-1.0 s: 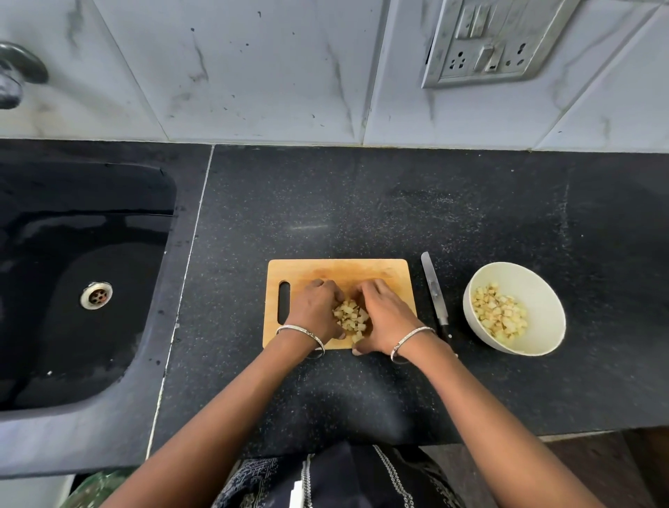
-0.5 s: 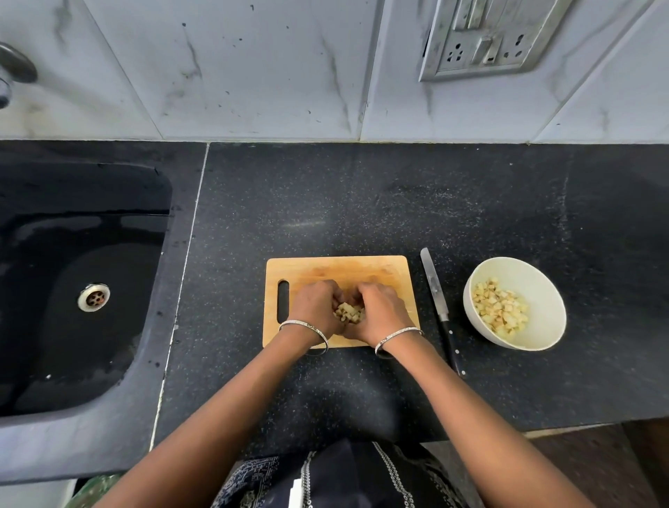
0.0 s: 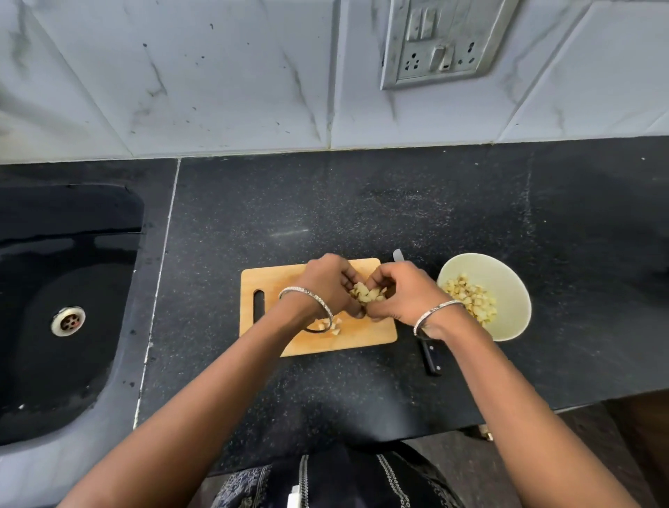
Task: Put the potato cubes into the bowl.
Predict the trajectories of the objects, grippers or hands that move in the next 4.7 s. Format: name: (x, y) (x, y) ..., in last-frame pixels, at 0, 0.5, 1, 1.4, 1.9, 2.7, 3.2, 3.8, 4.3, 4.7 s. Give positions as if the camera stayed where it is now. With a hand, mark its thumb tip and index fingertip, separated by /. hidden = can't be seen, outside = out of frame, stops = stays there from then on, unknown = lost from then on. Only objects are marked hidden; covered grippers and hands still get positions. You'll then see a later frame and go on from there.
handful of diced potato cubes: (367, 293) (484, 292) hidden hidden hidden hidden hidden hidden hidden hidden
small bunch of potato cubes: (331, 326) (331, 326) (331, 326) (331, 326) (331, 326) (331, 329) (331, 331) (313, 328) (312, 326) (396, 293)
left hand: (361, 320)/(362, 292) (475, 302)/(481, 281) (399, 260)/(408, 253) (292, 305)/(295, 292) (314, 320)/(321, 314) (268, 321)/(271, 314) (310, 340)/(311, 320) (304, 330)/(309, 317) (309, 331)/(311, 319) (390, 291)/(395, 285)
right hand: (369, 317)/(366, 293) (488, 308)/(485, 291) (454, 281)/(440, 274) (360, 293)/(344, 286) (389, 309)/(367, 289) (308, 327)/(309, 322) (333, 347)/(343, 317) (316, 332)/(321, 326) (316, 335)/(319, 328) (397, 300)/(400, 291)

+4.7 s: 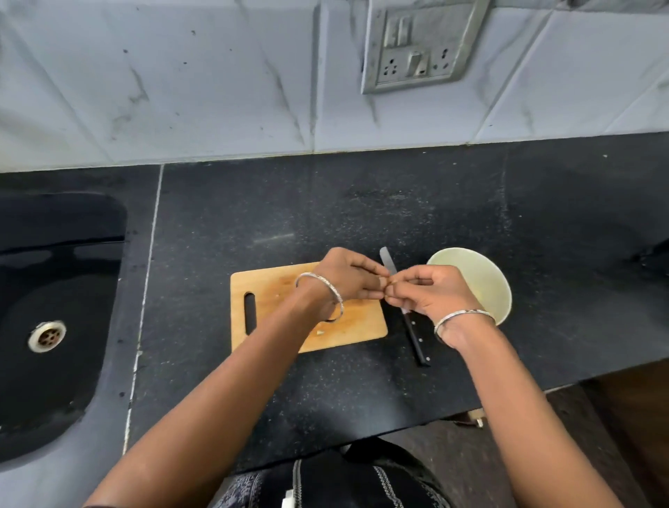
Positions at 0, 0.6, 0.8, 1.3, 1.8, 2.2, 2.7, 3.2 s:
left hand: (380, 286)/(385, 280) (422, 279)/(421, 268) (370, 275)/(367, 264) (303, 299)/(304, 294) (314, 300)/(314, 295) (323, 298)/(321, 294) (393, 285)/(395, 283) (430, 284)/(430, 276)
right hand: (387, 294)/(390, 286) (467, 292)/(462, 290) (393, 303)/(382, 297) (315, 353)/(314, 343) (330, 369)/(320, 362) (338, 369)/(327, 366) (454, 281)/(450, 277) (463, 283)/(454, 279)

